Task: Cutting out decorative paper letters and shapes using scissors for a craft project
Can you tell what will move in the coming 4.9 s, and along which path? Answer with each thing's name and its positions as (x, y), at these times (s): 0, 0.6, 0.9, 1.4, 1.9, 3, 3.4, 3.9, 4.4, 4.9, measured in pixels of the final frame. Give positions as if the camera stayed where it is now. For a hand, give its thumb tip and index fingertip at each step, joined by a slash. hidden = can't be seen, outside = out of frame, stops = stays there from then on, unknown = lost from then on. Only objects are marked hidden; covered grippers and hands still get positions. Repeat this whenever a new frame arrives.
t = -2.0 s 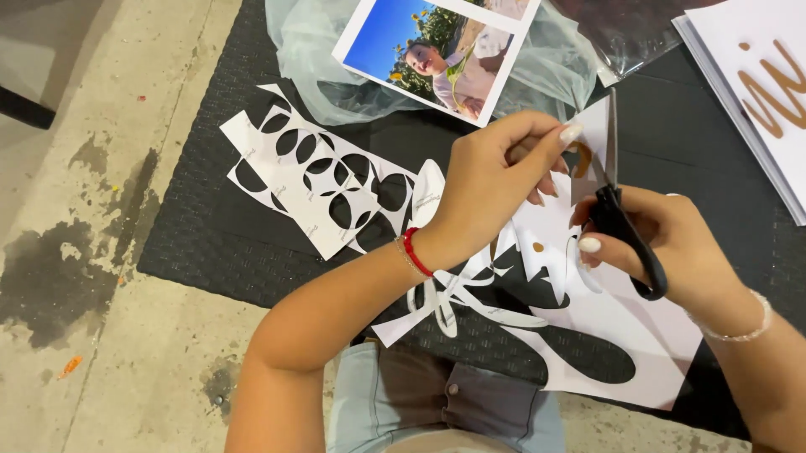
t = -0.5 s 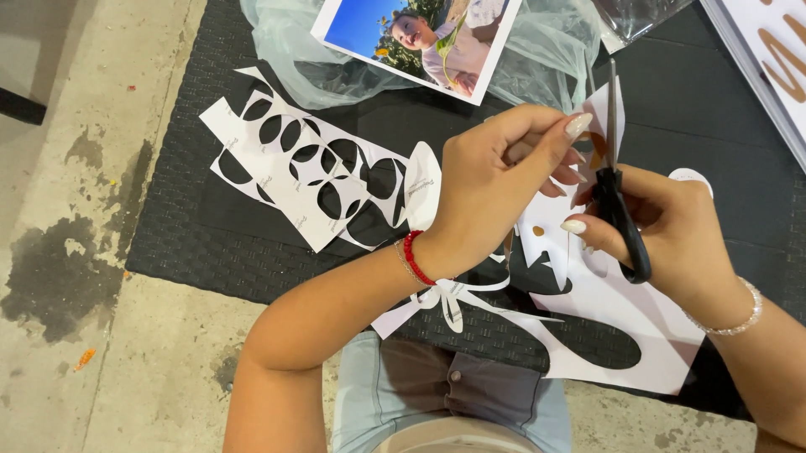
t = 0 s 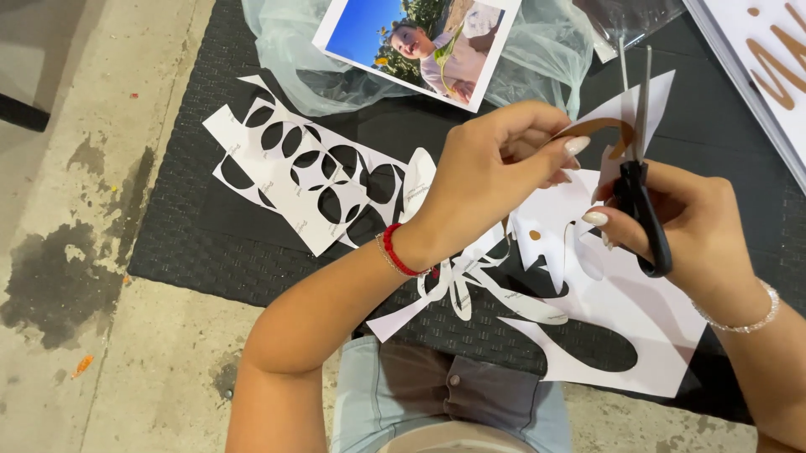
black-handled scissors: (633, 170) (633, 169) (632, 170) (620, 185) stops
gold cursive paper lettering: (501, 230) (486, 233) (486, 235) (470, 248) (461, 243) (439, 217) (424, 214) (423, 227) stops
left hand: (571, 150)/(577, 135) (558, 131)/(567, 115) (562, 131)/(573, 117) (566, 132)/(565, 152) (567, 132)/(558, 146) (529, 127)/(542, 127) (530, 120)/(510, 125) (544, 139)/(533, 141) (544, 141)/(534, 143) (523, 140)/(527, 135)
right hand: (587, 214)/(606, 211) (589, 213)/(610, 212) (586, 216)/(609, 212) (584, 235)/(600, 217) (588, 240)/(602, 217) (591, 232)/(627, 236) (597, 239)/(630, 234) (601, 242)/(624, 232) (607, 242)/(633, 227) (603, 238)/(629, 223)

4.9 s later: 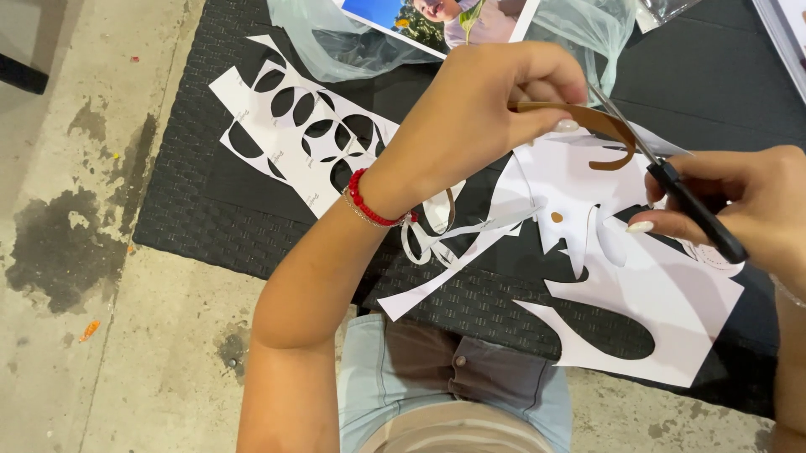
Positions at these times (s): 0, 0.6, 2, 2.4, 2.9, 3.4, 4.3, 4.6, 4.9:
black-handled scissors: (661, 170) (656, 172) (645, 184) (690, 145) (780, 125) outside (755, 349) (750, 372) outside
gold cursive paper lettering: (450, 205) (447, 198) (438, 202) (434, 183) (487, 260) (598, 299) (618, 297) (622, 299) (632, 329)
left hand: (564, 114)/(571, 109) (549, 116)/(537, 67) (524, 123)/(529, 77) (489, 94)/(534, 60) (564, 161)/(604, 104) (745, 236)/(763, 201) (543, 308)/(553, 289) (544, 339)/(548, 314) (609, 346)/(667, 314)
right hand: (633, 224)/(662, 210) (628, 228)/(665, 217) (630, 238)/(665, 231) (633, 203)/(664, 148) (680, 171)/(722, 122) outside (710, 364)/(739, 341) (718, 376)/(744, 351) (792, 426)/(766, 413)

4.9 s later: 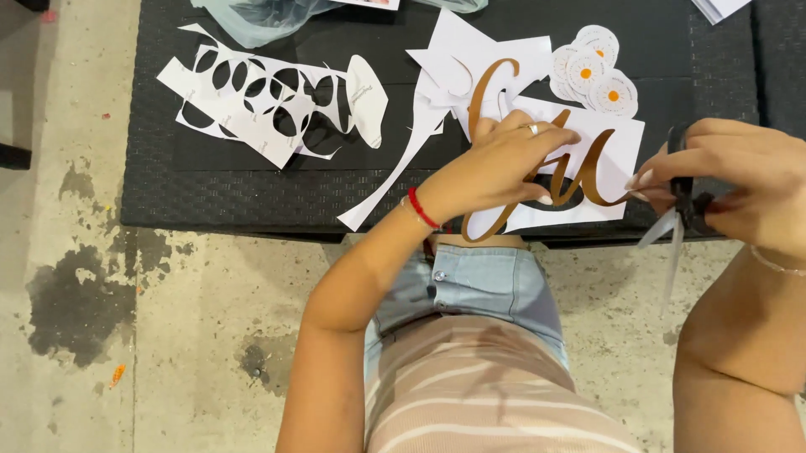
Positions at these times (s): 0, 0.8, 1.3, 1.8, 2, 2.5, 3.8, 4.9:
black-handled scissors: (680, 204) (589, 256) (562, 272) (555, 275) (551, 264) (548, 224) (557, 215) (516, 248)
gold cursive paper lettering: (544, 164) (548, 196) (557, 244) (551, 254) (545, 253) (498, 227) (487, 217) (410, 202)
left hand: (540, 195)/(572, 146) (551, 171)/(552, 164) (534, 204)/(545, 194) (522, 223)/(542, 205) (527, 219)/(544, 196) (469, 242)/(465, 237) (484, 268)/(475, 249) (371, 235)/(374, 234)
right hand: (673, 187)/(644, 177) (568, 287)/(569, 277) (531, 299)/(534, 280) (528, 298)/(530, 277) (522, 288)/(518, 282) (537, 253)/(512, 253) (526, 229)/(516, 232) (477, 271)/(486, 241)

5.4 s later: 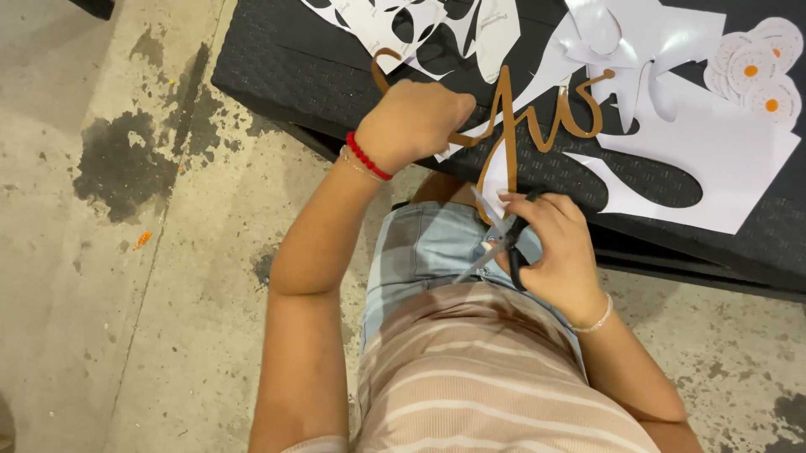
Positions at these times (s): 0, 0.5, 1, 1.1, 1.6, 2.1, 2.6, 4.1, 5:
black-handled scissors: (509, 242) (500, 225) (525, 214) (525, 211) (525, 211) (525, 216) (521, 221) (542, 266) (538, 269)
gold cursive paper lettering: (508, 120) (531, 123) (509, 118) (505, 119) (504, 118) (507, 115) (508, 110) (498, 175) (499, 178)
left hand: (439, 140)/(450, 132) (427, 160)/(452, 130) (478, 160)/(485, 151) (473, 160)/(477, 158) (471, 158)/(468, 162) (463, 160)/(463, 161) (453, 168)/(473, 155) (518, 200)/(518, 201) (520, 212)/(521, 207)
right hand: (500, 242)/(506, 209) (501, 227)/(503, 192) (510, 222)/(526, 186) (512, 220)/(525, 184) (513, 220)/(523, 182) (511, 223)/(521, 185) (506, 220)/(519, 190) (520, 290)/(521, 282) (515, 296)/(512, 284)

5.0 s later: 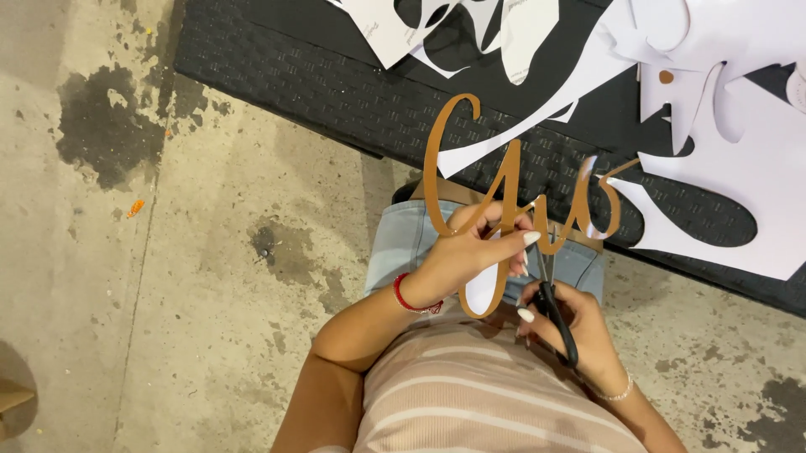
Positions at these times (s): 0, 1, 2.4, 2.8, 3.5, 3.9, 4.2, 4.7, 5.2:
black-handled scissors: (547, 292) (555, 274) (551, 270) (549, 269) (548, 298) (641, 308) (667, 271) (742, 307) (757, 382)
gold cursive paper lettering: (511, 195) (520, 210) (518, 215) (518, 214) (512, 201) (512, 200) (522, 219) (591, 282) (615, 358)
left hand: (532, 238)/(534, 231) (533, 252)/(538, 246) (531, 248)/(536, 244) (532, 246)/(537, 244) (531, 232)/(533, 227) (537, 234)/(533, 234) (555, 251)/(543, 254) (517, 350)/(526, 312) (595, 365)/(557, 305)
right hand: (518, 321)/(517, 306) (525, 291)/(531, 276) (527, 287)/(536, 285) (525, 285)/(533, 284) (527, 326)/(527, 307) (570, 307)/(597, 289) (578, 257)/(624, 255) (661, 313)/(691, 297) (687, 374)/(739, 352)

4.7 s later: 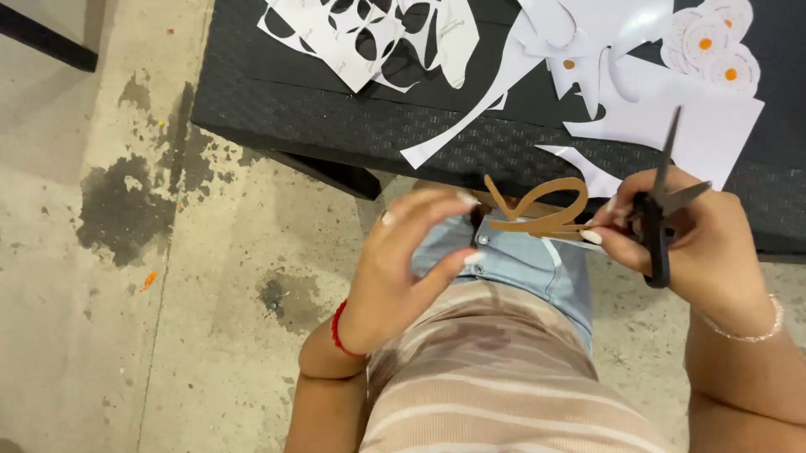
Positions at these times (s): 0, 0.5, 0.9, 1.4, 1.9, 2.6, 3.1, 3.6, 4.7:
black-handled scissors: (655, 208) (671, 252) (526, 324) (500, 246) (552, 213) (565, 237) (566, 237) (565, 238) (567, 251)
gold cursive paper lettering: (542, 220) (560, 258) (541, 169) (568, 249) (565, 241) (566, 263) (564, 261) (559, 263) (554, 268)
left hand: (478, 261)/(477, 227) (542, 263)/(501, 219) (524, 178)/(536, 157) (531, 236)/(539, 220) (533, 227)/(534, 214) (545, 241)/(540, 243) (543, 244)/(535, 245) stops
right hand: (601, 232)/(617, 210) (623, 265)/(650, 230) (524, 350)/(524, 333) (469, 254)/(474, 250) (503, 243)/(506, 220) (510, 267)/(531, 247) (510, 268)/(535, 257) (514, 263)/(544, 262) (531, 260)/(569, 284)

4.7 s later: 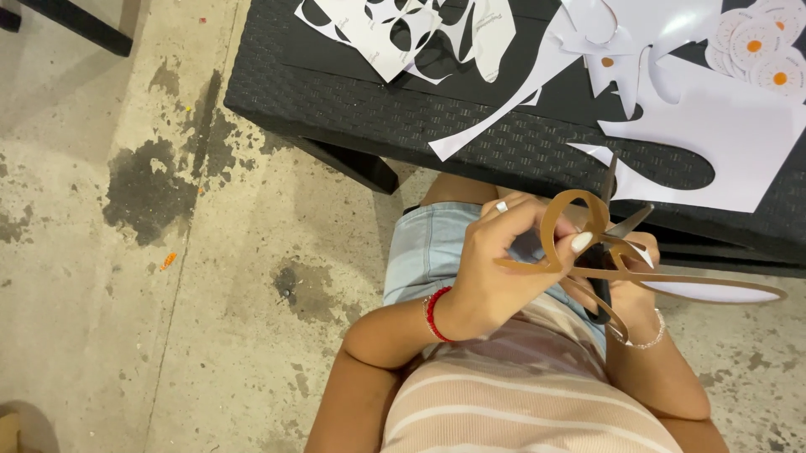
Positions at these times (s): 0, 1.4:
right hand: (561, 256)/(601, 282) (607, 246)/(611, 248)

